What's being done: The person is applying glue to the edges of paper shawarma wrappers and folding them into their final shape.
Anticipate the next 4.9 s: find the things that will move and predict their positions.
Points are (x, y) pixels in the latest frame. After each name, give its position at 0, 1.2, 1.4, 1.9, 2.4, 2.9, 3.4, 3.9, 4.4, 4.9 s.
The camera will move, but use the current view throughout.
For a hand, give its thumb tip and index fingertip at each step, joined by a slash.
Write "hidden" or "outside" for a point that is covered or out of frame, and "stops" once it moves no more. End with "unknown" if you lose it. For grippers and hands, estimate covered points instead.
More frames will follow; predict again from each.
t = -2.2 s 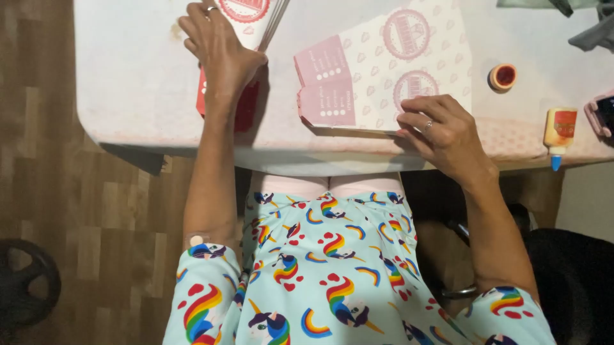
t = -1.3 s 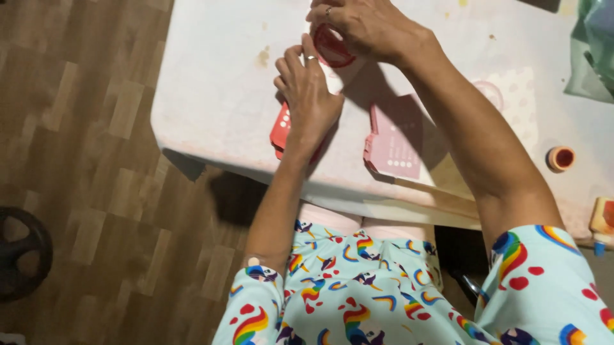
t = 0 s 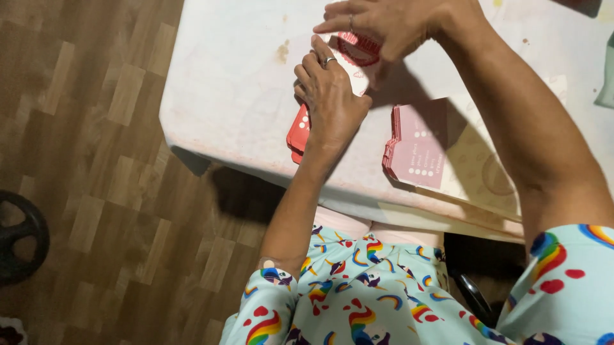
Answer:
stack of folded red-and-white shawarma wrappers: (342, 77) (356, 82) (358, 78) (352, 83) (358, 78) stops
single printed shawarma wrapper sheet: (462, 153) (462, 153) (462, 153) (462, 153) (462, 153) (462, 153) (479, 144) stops
left hand: (363, 98)/(313, 39) (349, 112)/(327, 40) (381, 115)/(343, 39) (364, 105)/(347, 57) (355, 107)/(344, 72) (435, 161)/(435, 147) (469, 197)/(466, 193) (472, 194)/(463, 194) (468, 193)/(464, 194) (466, 190)/(465, 190)
right hand: (377, 83)/(319, 30) (401, 102)/(349, 28) (383, 95)/(352, 8) (372, 50)/(365, 20) (483, 78)/(496, 42) (567, 202)/(576, 195) (518, 210)/(523, 206) (513, 208)/(518, 205) stops

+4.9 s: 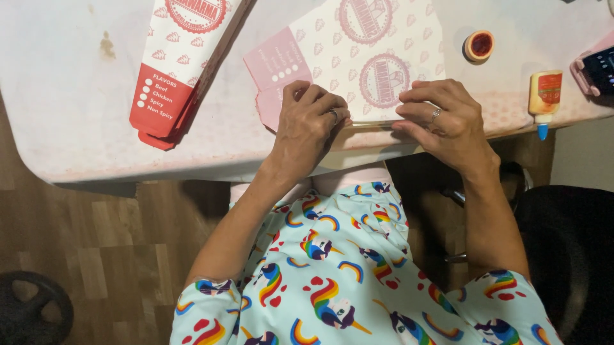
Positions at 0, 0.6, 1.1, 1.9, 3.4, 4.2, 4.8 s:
left hand: (348, 117)/(346, 117) (347, 118)/(345, 118) (348, 121)/(345, 119) (345, 120)/(346, 118) (347, 112)/(345, 113) (286, 121)/(283, 124) (281, 121)/(276, 128)
right hand: (393, 119)/(398, 113) (394, 113)/(398, 111) (393, 114)/(398, 111) (393, 110)/(399, 108) (349, 116)/(351, 115) (319, 122)/(319, 124) (320, 118)/(325, 120)

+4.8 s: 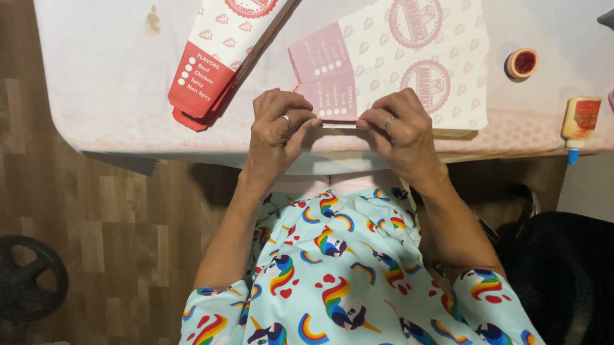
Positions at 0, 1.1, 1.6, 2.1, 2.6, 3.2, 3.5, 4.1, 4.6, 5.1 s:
left hand: (320, 115)/(313, 121) (311, 113)/(304, 117) (333, 134)/(345, 116) (350, 146)/(365, 118) (356, 159)/(386, 119) (342, 136)/(397, 114) (339, 135)/(397, 115) (342, 146)/(391, 116) (334, 142)/(391, 116) (336, 136)/(396, 114)
right hand: (358, 116)/(362, 119) (360, 115)/(363, 110) (380, 115)/(388, 113) (394, 117)/(399, 109) (415, 116)/(422, 111) (427, 116)/(437, 111) (435, 116)/(457, 116) (446, 108)/(460, 113) (462, 106)/(477, 108) (520, 77)/(529, 73)

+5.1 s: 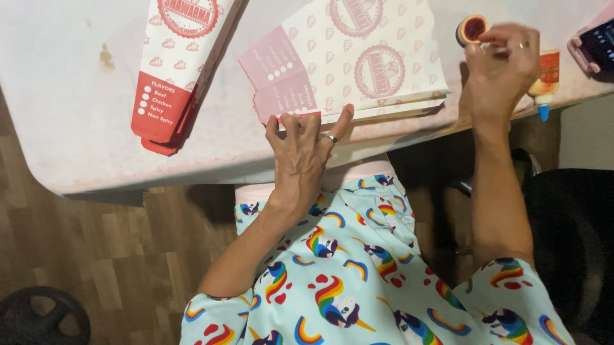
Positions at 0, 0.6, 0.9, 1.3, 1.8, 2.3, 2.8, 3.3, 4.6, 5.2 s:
small round cream jar with red center: (472, 31) (398, 99) (423, 97) (450, 94) (378, 106) (336, 113) (313, 111) hidden (228, 109) (228, 109)
left hand: (302, 137)/(352, 105) (299, 136)/(351, 106) (300, 138)/(351, 106) (302, 135)/(351, 106) (327, 141)/(323, 110) (326, 143)/(323, 105) (337, 136)/(321, 112) (301, 121)/(298, 116) (314, 146)/(317, 133) (325, 138)/(330, 121)
right hand: (471, 46)/(478, 41) (389, 109)/(393, 95) (408, 106)/(413, 92) (432, 99)/(443, 88) (362, 119)/(366, 103) (326, 124)/(329, 98) (347, 124)/(350, 111) (349, 115)/(352, 109) (350, 106)/(350, 108) (344, 97)/(347, 101)

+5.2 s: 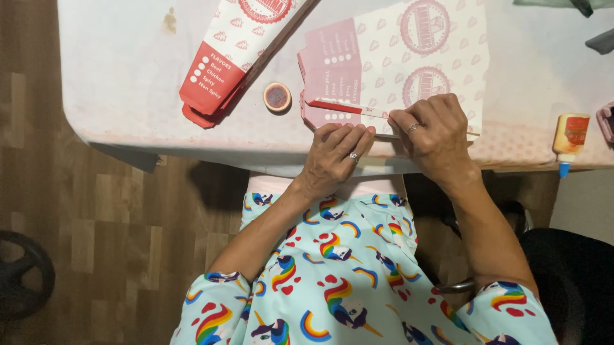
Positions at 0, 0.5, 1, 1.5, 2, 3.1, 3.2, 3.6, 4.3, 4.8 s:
single printed shawarma wrapper sheet: (398, 65) (391, 64) (386, 73) (402, 90) (401, 92) (407, 93) stops
left hand: (365, 145)/(374, 131) (382, 141)/(377, 113) (379, 140)/(377, 112) (378, 138)/(374, 114) (339, 101)/(340, 105) (345, 105)/(343, 108) (345, 107)/(345, 108) (349, 108)/(349, 110) (350, 96)/(347, 113) (359, 104)/(361, 115)
right hand: (392, 111)/(394, 116) (394, 18)/(395, 15) (410, 40)/(406, 41) (378, 112)/(384, 112) (381, 112)/(385, 113) (444, 122)/(442, 125) (444, 121)/(442, 124) (445, 116)/(447, 115) (453, 128)/(454, 127) (457, 127)/(453, 127)

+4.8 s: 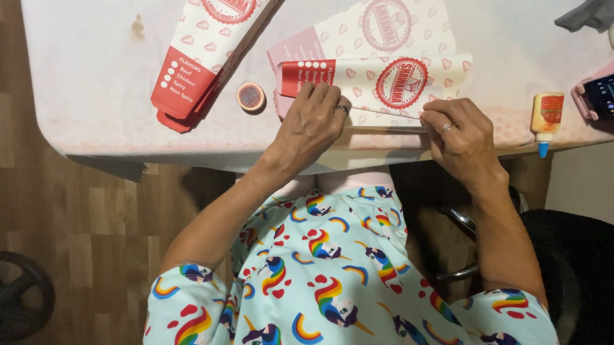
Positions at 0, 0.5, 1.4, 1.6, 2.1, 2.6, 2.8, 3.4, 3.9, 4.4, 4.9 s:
single printed shawarma wrapper sheet: (376, 84) (375, 83) (361, 83) (374, 81) (370, 83) (375, 80) (368, 79) (366, 83) (372, 82) stops
small round cream jar with red center: (250, 97) (250, 97) (250, 97) (249, 95) (343, 74) (324, 68) (426, 57) (337, 59) (482, 64) stops
left hand: (330, 98)/(334, 109) (333, 106)/(342, 105) (369, 139)/(361, 116) (363, 133)/(357, 116) (368, 135)/(369, 112) (370, 138)/(371, 112) (372, 140)/(377, 103) (369, 141)/(372, 109) (372, 136)/(378, 104) stops
right hand: (430, 114)/(426, 114) (445, 127)/(418, 114) (353, 94)/(352, 86) (251, 112)/(248, 100) (336, 82)/(335, 70) (323, 77)/(315, 61) (413, 68)/(417, 51) (341, 72)/(334, 58) (481, 76)/(479, 62) (426, 118)/(430, 119) (426, 118)/(430, 118)

